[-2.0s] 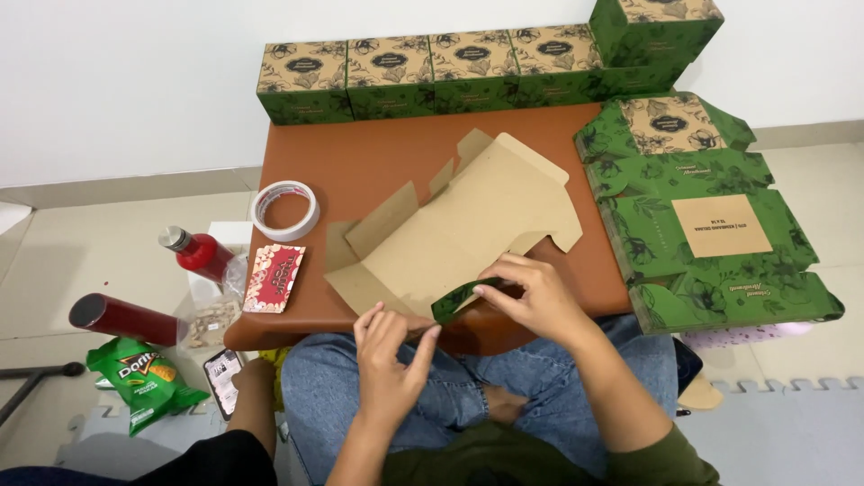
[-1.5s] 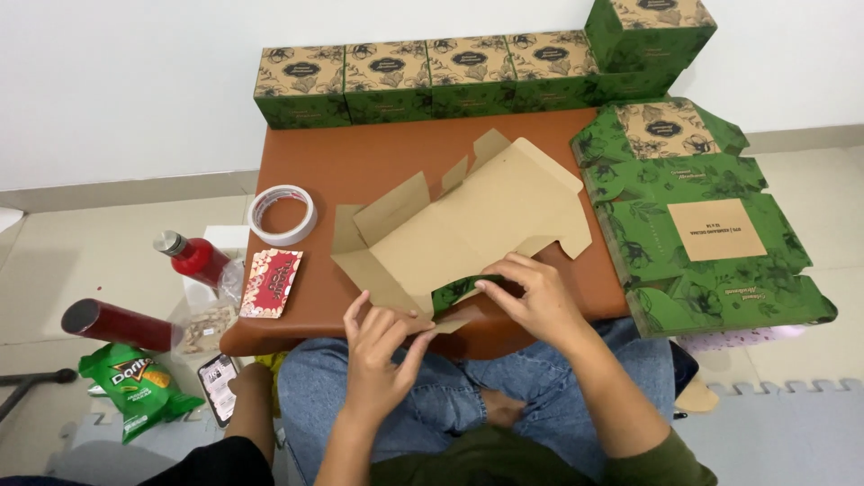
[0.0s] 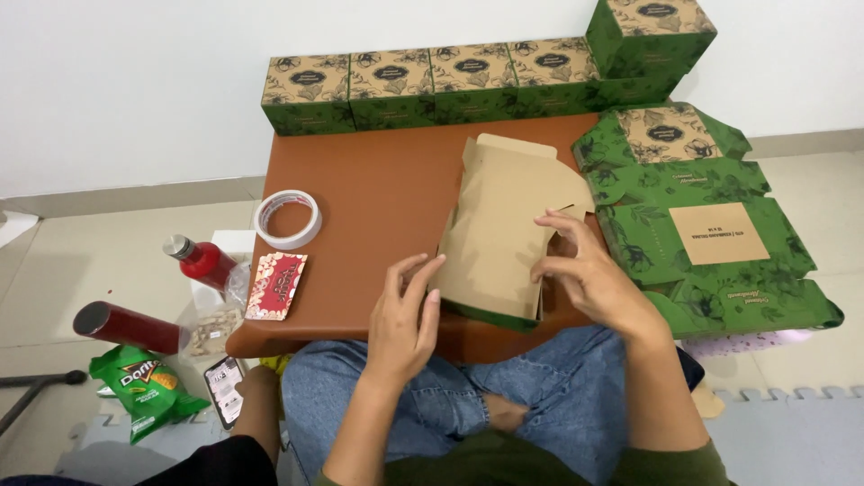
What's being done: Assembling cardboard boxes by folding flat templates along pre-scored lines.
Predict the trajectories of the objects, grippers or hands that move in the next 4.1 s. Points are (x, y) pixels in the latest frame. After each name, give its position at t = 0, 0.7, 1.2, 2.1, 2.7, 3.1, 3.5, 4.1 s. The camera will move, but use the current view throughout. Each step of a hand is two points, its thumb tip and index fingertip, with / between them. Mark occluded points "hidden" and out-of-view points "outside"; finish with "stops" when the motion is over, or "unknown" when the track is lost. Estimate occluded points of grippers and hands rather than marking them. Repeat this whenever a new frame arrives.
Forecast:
green and kraft floral cardboard box: (502, 232) (498, 236) (497, 232) (484, 230) (487, 232) (490, 229) (499, 223) (500, 229)
left hand: (431, 290)/(443, 259) (494, 296)/(510, 272) (479, 275)/(480, 278) (419, 253)/(438, 218) (469, 263)/(465, 266) (504, 265)/(504, 272) (525, 268)/(524, 276) (439, 278)/(459, 253)
right hand: (555, 266)/(535, 277) (512, 335)/(525, 296) (520, 325)/(518, 327) (531, 299)/(520, 290) (551, 284)/(543, 282) (549, 283)/(540, 281) (547, 284)/(540, 284) (538, 306)/(531, 296)

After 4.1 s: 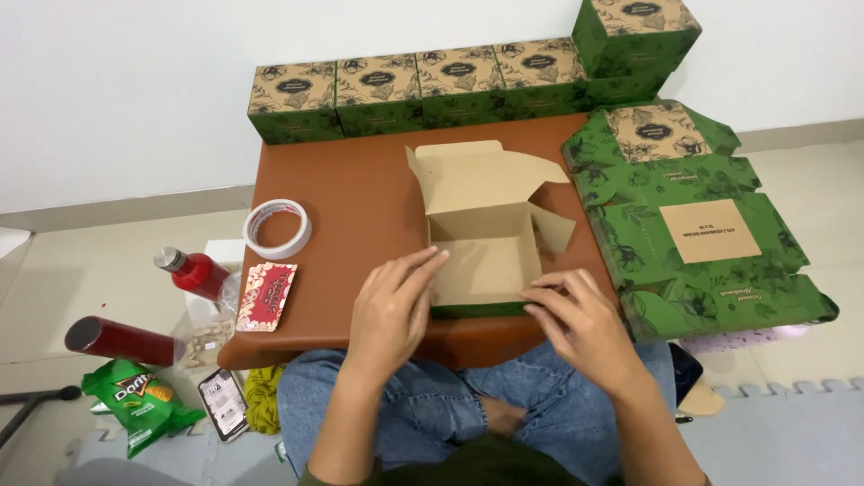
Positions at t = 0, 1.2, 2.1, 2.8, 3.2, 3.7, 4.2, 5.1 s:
green and kraft floral cardboard box: (483, 232) (480, 237) (482, 232) (486, 226) (486, 226) (486, 229) (479, 234) (480, 256)
red thank-you card: (266, 297) (266, 297) (266, 297) (268, 275) (448, 252) (455, 248) (461, 255) (461, 255)
left hand: (428, 282)/(447, 256) (461, 306)/(460, 302) (358, 296)/(346, 273) (265, 285)/(259, 286) (432, 239)/(438, 243) (450, 309)/(439, 284) (429, 248)/(423, 237) (413, 255)/(415, 222)
right hand: (531, 306)/(523, 297) (515, 276)/(507, 278) (507, 293)/(492, 279) (523, 290)/(515, 275) (474, 250)/(470, 251) (489, 243)/(492, 253) (526, 196)/(520, 182) (547, 237)/(536, 217)

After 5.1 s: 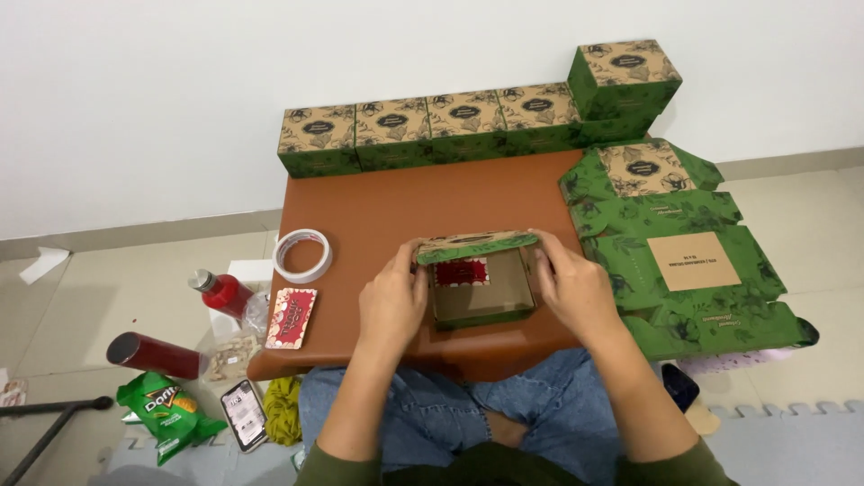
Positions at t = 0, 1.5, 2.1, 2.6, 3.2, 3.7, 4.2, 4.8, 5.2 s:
green and kraft floral cardboard box: (481, 274) (471, 279) (487, 250) (549, 105) (544, 90) (545, 86) (544, 96) stops
left hand: (420, 273)/(423, 242) (442, 325)/(438, 316) (448, 295)/(454, 279) (511, 136)/(517, 115) (510, 115)/(515, 104) (517, 166)/(511, 127) (467, 310)/(457, 276) (450, 294)/(446, 274) (456, 311)/(447, 279)
right hand: (544, 256)/(533, 238) (527, 314)/(522, 305) (542, 291)/(537, 285) (597, 132)/(601, 120) (589, 109)/(589, 100) (586, 116)/(588, 92) (496, 314)/(495, 275) (479, 294)/(485, 256) (478, 309)/(485, 272)

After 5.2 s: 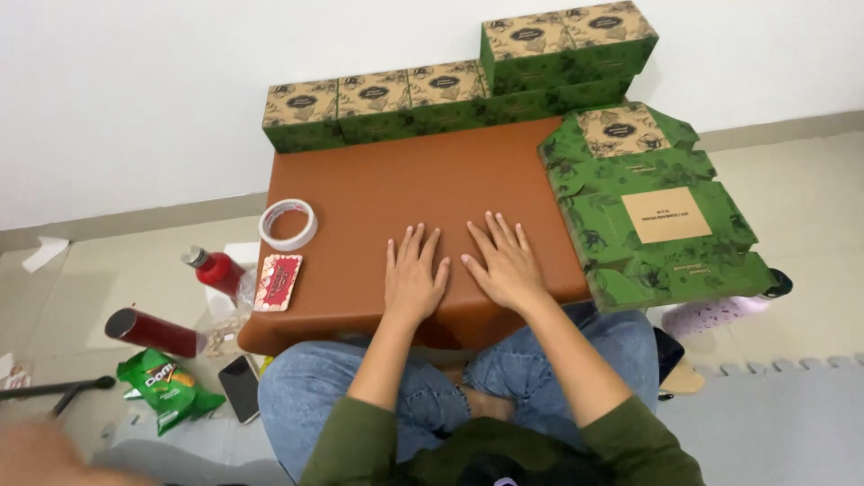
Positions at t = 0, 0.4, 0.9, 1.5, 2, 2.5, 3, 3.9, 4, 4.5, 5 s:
flat green and kraft box template: (652, 205) (652, 205) (645, 208) (645, 211) (651, 211) (630, 176) (474, 252) (452, 222) stops
left hand: (445, 262)/(437, 233) (452, 271)/(444, 238) (583, 300)/(582, 240) (601, 294)/(594, 234) (607, 296)/(593, 224) (543, 330)/(492, 243) (446, 350)/(432, 297) (399, 276)/(388, 262) (403, 284)/(392, 248) (403, 286)/(406, 264) (402, 283)/(404, 264)
right hand: (465, 260)/(472, 227) (467, 264)/(471, 230) (590, 306)/(606, 280) (607, 309)/(621, 274) (672, 276)/(668, 267) (701, 171)/(718, 169) (536, 337)/(550, 322) (503, 267)/(516, 241) (503, 271)/(510, 239) (411, 315)/(416, 272) (475, 290)/(493, 257)

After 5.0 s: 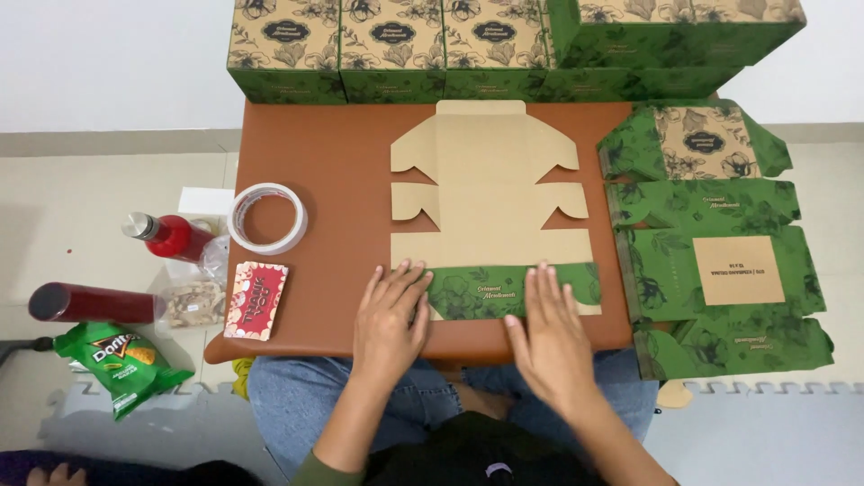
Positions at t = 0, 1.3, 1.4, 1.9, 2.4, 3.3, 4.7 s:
flat green and kraft box template: (490, 219) (490, 249) (486, 248) (485, 245) (482, 252) (481, 247) (468, 257)
left hand: (422, 299)/(426, 275) (406, 278)/(387, 251) (405, 271)/(385, 237) (408, 274)/(381, 242) (405, 275)/(390, 230) (410, 279)/(397, 245) (390, 231)/(401, 195)
right hand: (511, 311)/(535, 266) (559, 276)/(608, 236) (558, 272)/(600, 230) (413, 286)/(421, 239) (541, 281)/(563, 236) (529, 291)/(530, 247) (486, 327)/(499, 290)

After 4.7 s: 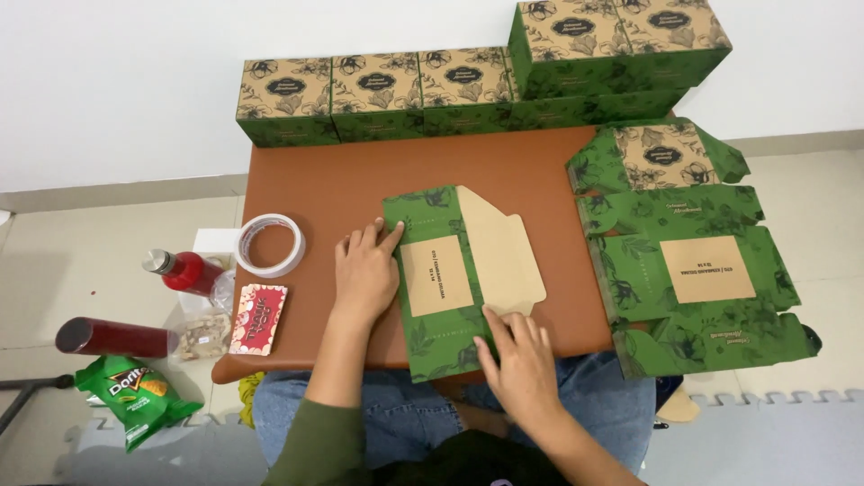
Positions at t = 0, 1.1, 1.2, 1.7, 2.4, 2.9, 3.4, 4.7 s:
flat green and kraft box template: (459, 277) (451, 274) (452, 274) (457, 273) (459, 272) (445, 292) (428, 281) (423, 282)
left hand: (387, 257)/(396, 225) (474, 313)/(468, 269) (474, 314)/(468, 271) (477, 313)/(471, 270) (504, 332)/(498, 302) (376, 332)/(357, 290) (400, 327)/(387, 284) (431, 306)/(425, 270)
right hand: (479, 342)/(488, 306) (494, 313)/(509, 272) (502, 343)/(516, 297) (478, 248)/(497, 213) (514, 309)/(524, 265) (556, 275)/(570, 248) (423, 342)/(425, 309) (469, 350)/(458, 307)

